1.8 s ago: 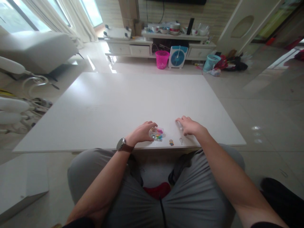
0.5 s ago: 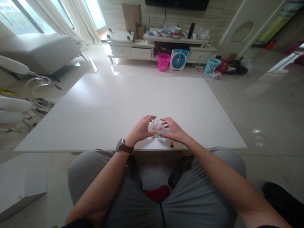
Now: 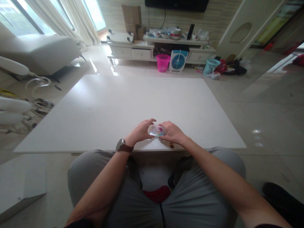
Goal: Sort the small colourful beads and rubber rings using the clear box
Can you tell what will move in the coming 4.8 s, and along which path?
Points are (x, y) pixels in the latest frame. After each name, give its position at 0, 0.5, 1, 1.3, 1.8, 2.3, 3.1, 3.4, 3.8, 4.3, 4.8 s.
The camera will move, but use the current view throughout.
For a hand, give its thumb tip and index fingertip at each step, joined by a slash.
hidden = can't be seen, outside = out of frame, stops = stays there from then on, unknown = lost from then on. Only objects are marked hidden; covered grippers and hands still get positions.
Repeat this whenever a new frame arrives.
clear box of colourful beads: (157, 132) (157, 131) (157, 131) (157, 131) (157, 132) (158, 132) (157, 131) (157, 132) (157, 131) (156, 130) (160, 122)
clear plastic lid: (157, 130) (157, 130) (157, 130) (157, 130) (157, 131) (158, 130) (157, 130) (157, 130) (157, 130) (156, 129) (160, 120)
left hand: (154, 136)/(157, 123) (154, 136)/(157, 124) (154, 136)/(156, 125) (154, 136)/(156, 126) (154, 137)/(156, 127) (154, 137)/(157, 125) (154, 136)/(157, 127) (153, 136)/(155, 126) (152, 138)/(155, 126) (154, 133)/(159, 124) (158, 125)/(158, 123)
right hand: (159, 137)/(158, 127) (160, 137)/(158, 128) (159, 137)/(157, 129) (159, 137)/(157, 129) (159, 137)/(157, 129) (159, 137)/(158, 128) (158, 137)/(157, 128) (159, 137)/(158, 128) (159, 137)/(158, 129) (158, 128)/(157, 123) (163, 122)/(165, 117)

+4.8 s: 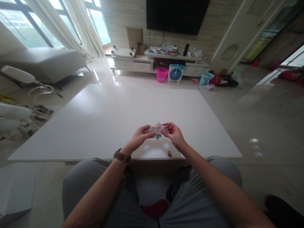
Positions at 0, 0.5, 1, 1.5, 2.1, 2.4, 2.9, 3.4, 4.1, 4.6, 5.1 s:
clear box of colourful beads: (158, 131) (156, 134) (159, 133) (157, 127) (158, 130) (156, 131) (188, 114) (173, 123) (163, 127) (163, 134) (158, 126)
clear plastic lid: (158, 129) (156, 133) (159, 131) (157, 126) (158, 129) (156, 131) (188, 114) (173, 123) (163, 127) (163, 134) (158, 126)
left hand: (156, 133)/(156, 131) (157, 132)/(158, 131) (157, 133)/(159, 131) (155, 130)/(156, 129) (158, 138)/(154, 123) (158, 139)/(156, 121) (159, 140)/(155, 120) (158, 139)/(155, 121) (161, 138)/(155, 118) (160, 142)/(162, 123) (164, 136)/(154, 122)
right hand: (161, 131)/(162, 126) (161, 129)/(160, 130) (164, 125)/(163, 128) (162, 129)/(161, 128) (164, 128)/(162, 129) (159, 133)/(160, 128) (193, 114)/(184, 113) (181, 120)/(174, 117) (170, 127)/(158, 121) (168, 122)/(160, 131) (170, 124)/(165, 128)

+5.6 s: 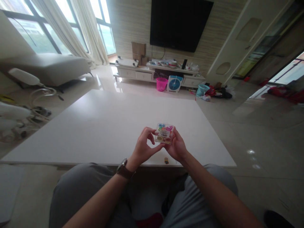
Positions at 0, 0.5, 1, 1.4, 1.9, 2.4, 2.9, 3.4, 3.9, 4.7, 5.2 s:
clear box of colourful beads: (164, 134) (165, 134) (165, 134) (166, 135) (164, 133) (159, 141) (156, 145) stops
clear plastic lid: (164, 134) (165, 134) (165, 134) (166, 135) (163, 133) (159, 140) (156, 144) stops
left hand: (163, 144)/(156, 133) (163, 144)/(157, 134) (163, 144)/(158, 134) (164, 144)/(158, 134) (161, 144)/(158, 128) (157, 148)/(158, 134) (153, 150)/(156, 142) (155, 152)/(156, 143) stops
right hand: (172, 125)/(161, 126) (173, 125)/(161, 127) (173, 126)/(161, 128) (174, 126)/(161, 128) (166, 132)/(162, 129) (157, 147)/(159, 136) (156, 150)/(157, 142) (157, 151)/(157, 144) stops

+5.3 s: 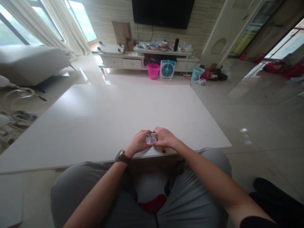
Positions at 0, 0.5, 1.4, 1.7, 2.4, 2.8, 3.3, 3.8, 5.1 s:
clear box of colourful beads: (152, 138) (153, 138) (155, 138) (155, 138) (151, 135) (152, 135) (152, 135) (156, 135) (162, 133)
clear plastic lid: (152, 137) (155, 132) (166, 124) (167, 125) (168, 129) hidden hidden hidden hidden
left hand: (152, 144)/(152, 135) (152, 144)/(152, 129) (151, 144)/(154, 131) (149, 144)/(153, 130) (152, 143)/(149, 130) (150, 142)/(150, 130) (147, 140)/(149, 134) (149, 141)/(154, 136) (150, 139)/(153, 138)
right hand: (153, 143)/(153, 137) (155, 139)/(154, 130) (167, 125)/(165, 121) (168, 127)/(165, 121) (167, 130)/(166, 126) (157, 132)/(156, 132) (156, 136)/(155, 137) (157, 136)/(157, 137) (162, 133)/(162, 135)

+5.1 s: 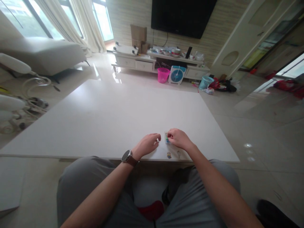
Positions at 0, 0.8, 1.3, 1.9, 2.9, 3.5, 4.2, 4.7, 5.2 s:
clear box of colourful beads: (169, 138) (169, 139) (168, 138) (168, 138) (161, 140) (166, 137) stops
small white bead: (158, 139) (149, 135) (147, 133) (147, 133) hidden hidden hidden hidden hidden
small green bead: hidden hidden hidden hidden (158, 144) (155, 144) (147, 134) stops
left hand: (157, 143)/(161, 142) (150, 135)/(154, 136) (146, 134)/(150, 134) (147, 135)/(150, 133) (150, 143)/(157, 141) (156, 148)/(159, 146) (147, 135)/(150, 136) (142, 135)/(148, 133) (143, 137)/(148, 133)
right hand: (170, 138)/(169, 139) (168, 135)/(167, 136) (170, 138)/(168, 139) (169, 139)/(168, 140) (159, 142)/(159, 143) (163, 138)/(163, 138) (170, 138)/(170, 140) (169, 136)/(169, 139) (165, 135)/(166, 137)

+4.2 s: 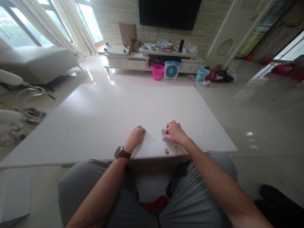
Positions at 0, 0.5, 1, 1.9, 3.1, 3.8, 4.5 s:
clear box of colourful beads: (165, 135) (165, 135) (163, 134) (157, 137) (158, 137) (159, 137) (165, 135)
small blue bead: hidden hidden hidden (149, 141) (140, 132) stops
left hand: (143, 134)/(146, 134) (138, 135)/(145, 132) (139, 136)/(144, 132) (149, 143)/(153, 140) (144, 136)/(144, 132) (143, 136)/(145, 134) (144, 134)/(147, 133)
right hand: (166, 134)/(167, 136) (165, 133)/(165, 136) (161, 132)/(162, 134) (155, 137)/(155, 138) (156, 138)/(157, 139) (156, 138)/(157, 139) (166, 133)/(166, 134)

